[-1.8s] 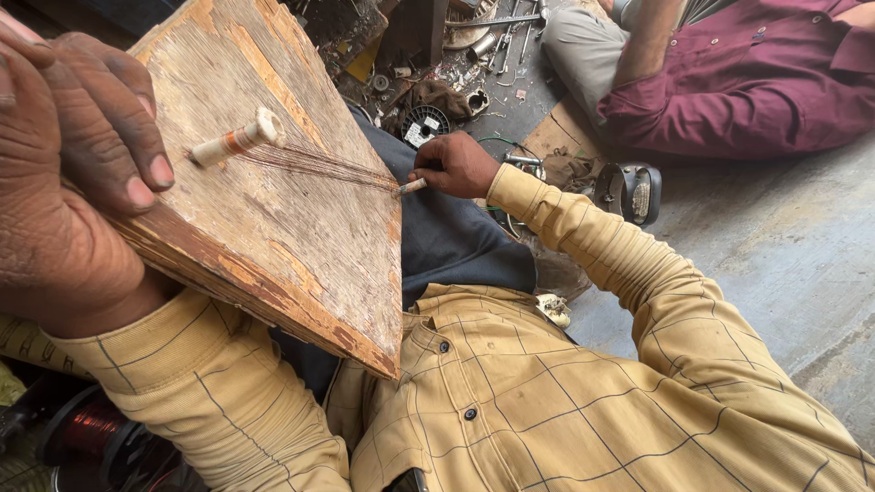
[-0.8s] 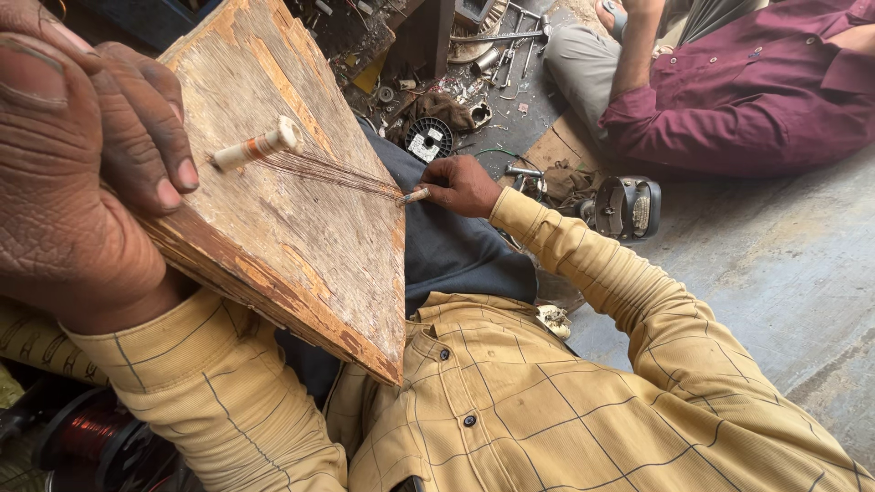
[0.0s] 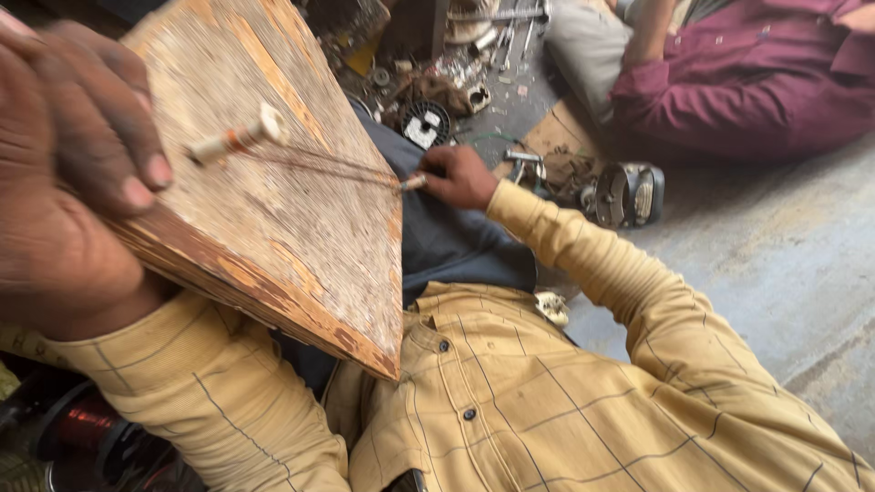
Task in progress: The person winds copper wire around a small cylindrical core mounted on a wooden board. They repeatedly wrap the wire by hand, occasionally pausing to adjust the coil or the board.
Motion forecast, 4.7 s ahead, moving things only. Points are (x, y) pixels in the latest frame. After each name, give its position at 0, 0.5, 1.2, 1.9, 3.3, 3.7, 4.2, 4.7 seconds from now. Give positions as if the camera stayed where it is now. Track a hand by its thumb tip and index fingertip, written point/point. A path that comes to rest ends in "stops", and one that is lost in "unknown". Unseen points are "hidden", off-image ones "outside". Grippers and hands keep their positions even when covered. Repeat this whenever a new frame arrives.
wooden board with two pegs: (273, 184) (257, 243) (281, 283) (314, 215) (312, 227) (293, 292) (285, 261) (300, 232)
thin copper wire coil: (317, 164) (338, 152) (320, 184) (354, 175) (369, 158) (352, 181) (374, 142) (350, 170)
left hand: (46, 119)/(149, 178) outside/(87, 156) (198, 95)/(260, 103) (167, 96)/(211, 80) (171, 62)/(234, 82) (221, 94)/(280, 102) (185, 95)/(249, 121) (144, 98)/(196, 87)
right hand: (414, 180)/(421, 173) (426, 234)/(426, 224) (396, 221)/(390, 214) (399, 139)/(402, 143) (436, 255)/(439, 249) (430, 272)/(422, 264) (395, 87)/(407, 94) (417, 175)/(425, 180)

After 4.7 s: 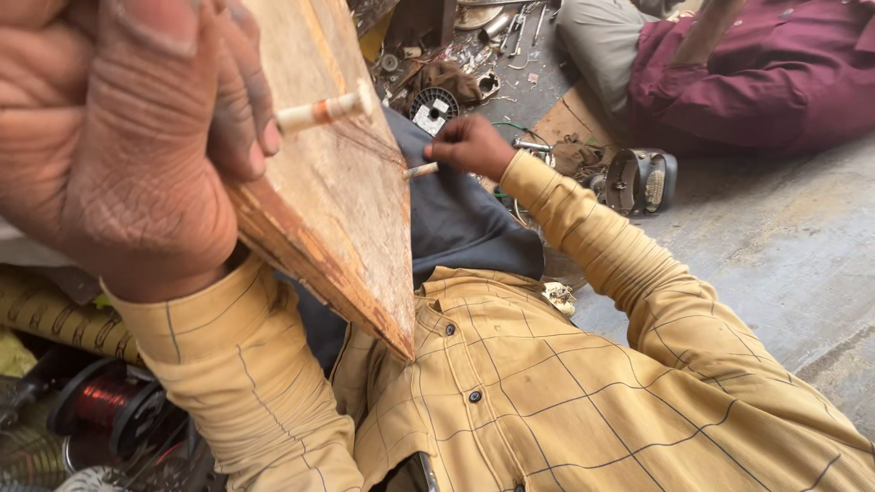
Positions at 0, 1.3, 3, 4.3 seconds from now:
wooden board with two pegs: (335, 178) (296, 227) (303, 208) (343, 162)
left hand: (184, 13)/(235, 10) (199, 14)/(281, 82) (157, 48)/(190, 33) (181, 15)/(191, 14)

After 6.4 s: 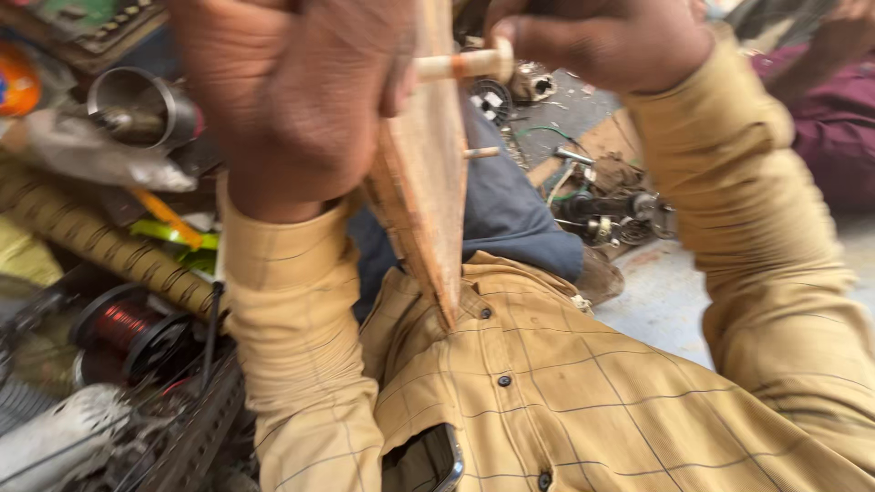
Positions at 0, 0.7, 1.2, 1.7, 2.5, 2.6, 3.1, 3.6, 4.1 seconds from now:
wooden board with two pegs: (427, 157) (458, 135) (435, 158) (443, 155) (446, 142) (449, 150) (433, 178) (433, 177) (418, 171)
thin copper wire coil: (461, 93) (447, 121) (469, 98) (464, 114) (456, 108) (464, 106) (465, 114) (465, 106) (454, 100)
left hand: outside/(411, 13) outside/(395, 24) outside/(434, 27) outside outside outside outside outside/(425, 47) outside/(376, 66)
right hand: (504, 46)/(499, 48) (491, 136)/(496, 144) (502, 241)/(491, 234) (474, 1)/outside (510, 233)/(507, 227) (520, 218)/(516, 208) outside (473, 19)/(472, 6) (497, 225)/(498, 217)

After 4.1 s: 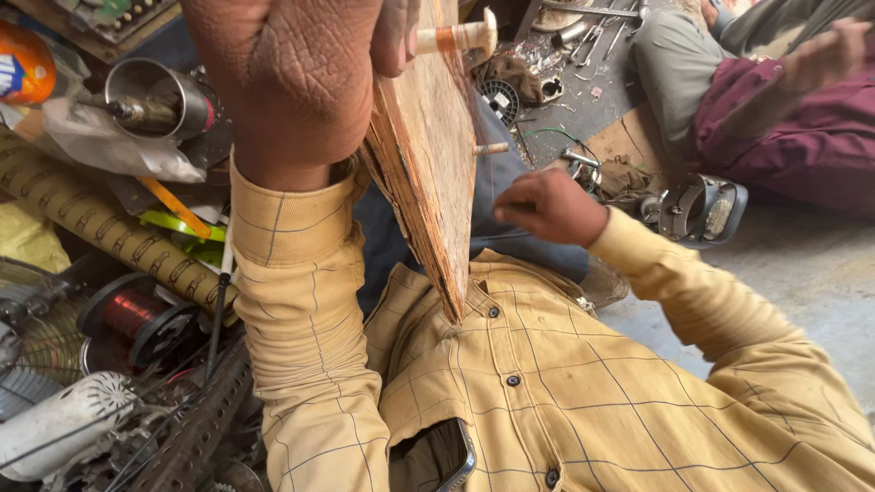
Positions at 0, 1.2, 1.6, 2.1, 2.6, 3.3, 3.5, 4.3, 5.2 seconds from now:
wooden board with two pegs: (428, 150) (433, 139) (430, 136) (451, 142) (440, 132) (429, 133) (406, 129) (456, 128) (494, 91)
thin copper wire coil: (461, 89) (464, 99) (455, 98) (473, 86) (458, 90) (451, 92) (430, 88) (461, 99) (458, 92)
left hand: outside/(388, 40) outside/(412, 35) outside/(403, 23) outside/(434, 20) outside/(422, 4) outside/(383, 21) outside/(340, 19) outside outside
right hand: (500, 217)/(502, 209) (503, 141)/(510, 164) (484, 157)/(498, 162) (519, 192)/(516, 185) unknown

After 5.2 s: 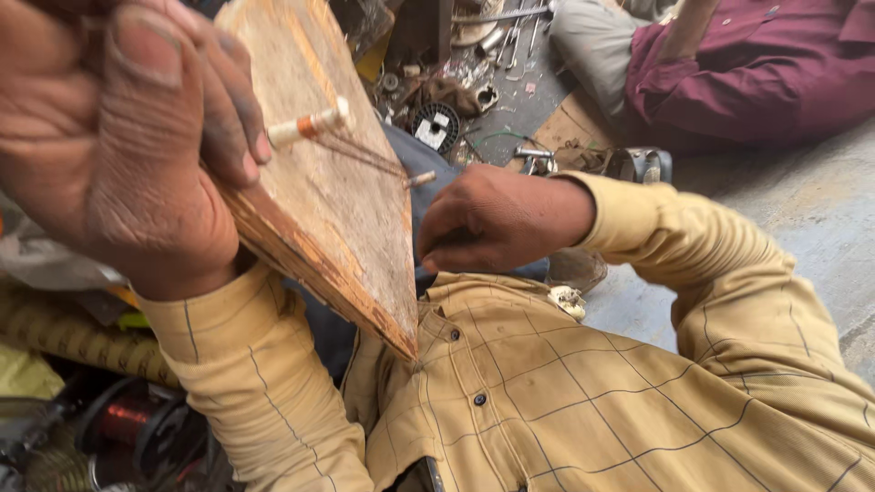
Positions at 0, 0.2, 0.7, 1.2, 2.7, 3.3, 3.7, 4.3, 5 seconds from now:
wooden board with two pegs: (325, 184) (322, 176) (334, 232) (308, 232) (322, 200) (323, 193) (322, 192) (324, 195) (318, 146)
thin copper wire coil: (355, 153) (353, 157) hidden hidden (363, 152) (361, 153) (359, 152) (360, 154) (372, 138)
left hand: (149, 39)/(188, 41) (154, 38)/(178, 47) (160, 44)/(178, 49) (164, 101)/(210, 112) (150, 81)/(193, 77) (162, 79)/(198, 65) (159, 72)/(199, 53) (160, 50)/(196, 21) (240, 150)/(217, 110)
right hand: (442, 267)/(437, 261) (414, 278)/(418, 273) (299, 191)/(295, 170) unknown

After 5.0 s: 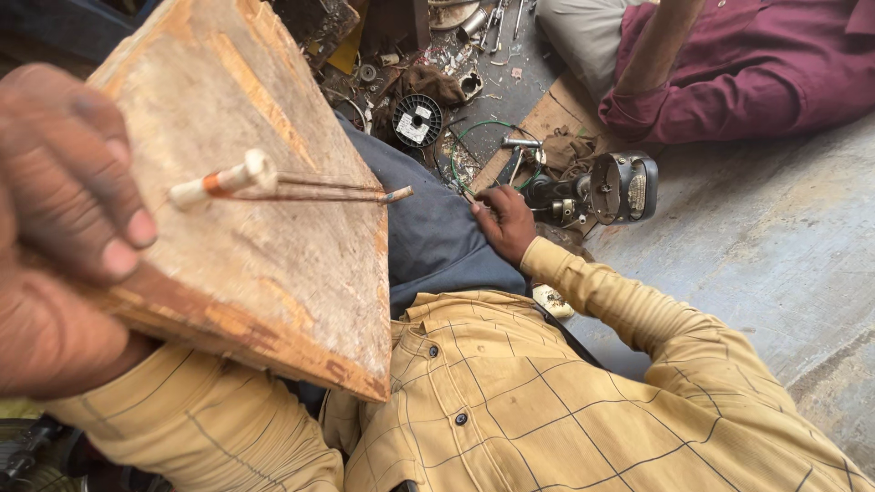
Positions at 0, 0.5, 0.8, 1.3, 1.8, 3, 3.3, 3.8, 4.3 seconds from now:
wooden board with two pegs: (246, 205) (239, 202) (236, 202) (240, 199) (242, 200) (210, 260) (210, 277) (183, 322) (201, 269)
thin copper wire coil: (308, 189) (293, 198) (296, 200) (295, 193) (298, 193) (294, 174) (316, 172) (285, 212) (328, 182)
left hand: (153, 222)/(119, 183) (114, 257)/(106, 227) (105, 250)/(89, 241) (158, 245)/(99, 242) (186, 256)/(112, 269) (61, 271)/(51, 256) (15, 214)/(33, 198) (9, 156)/(62, 140) outside
right hand: (472, 213)/(475, 204) (480, 203)/(475, 206) (479, 202)/(475, 209) (478, 203)/(474, 211) (477, 204)/(475, 215) (425, 212)/(418, 203) (416, 262)/(416, 254) (278, 130)/(280, 119) (390, 183)/(401, 191)

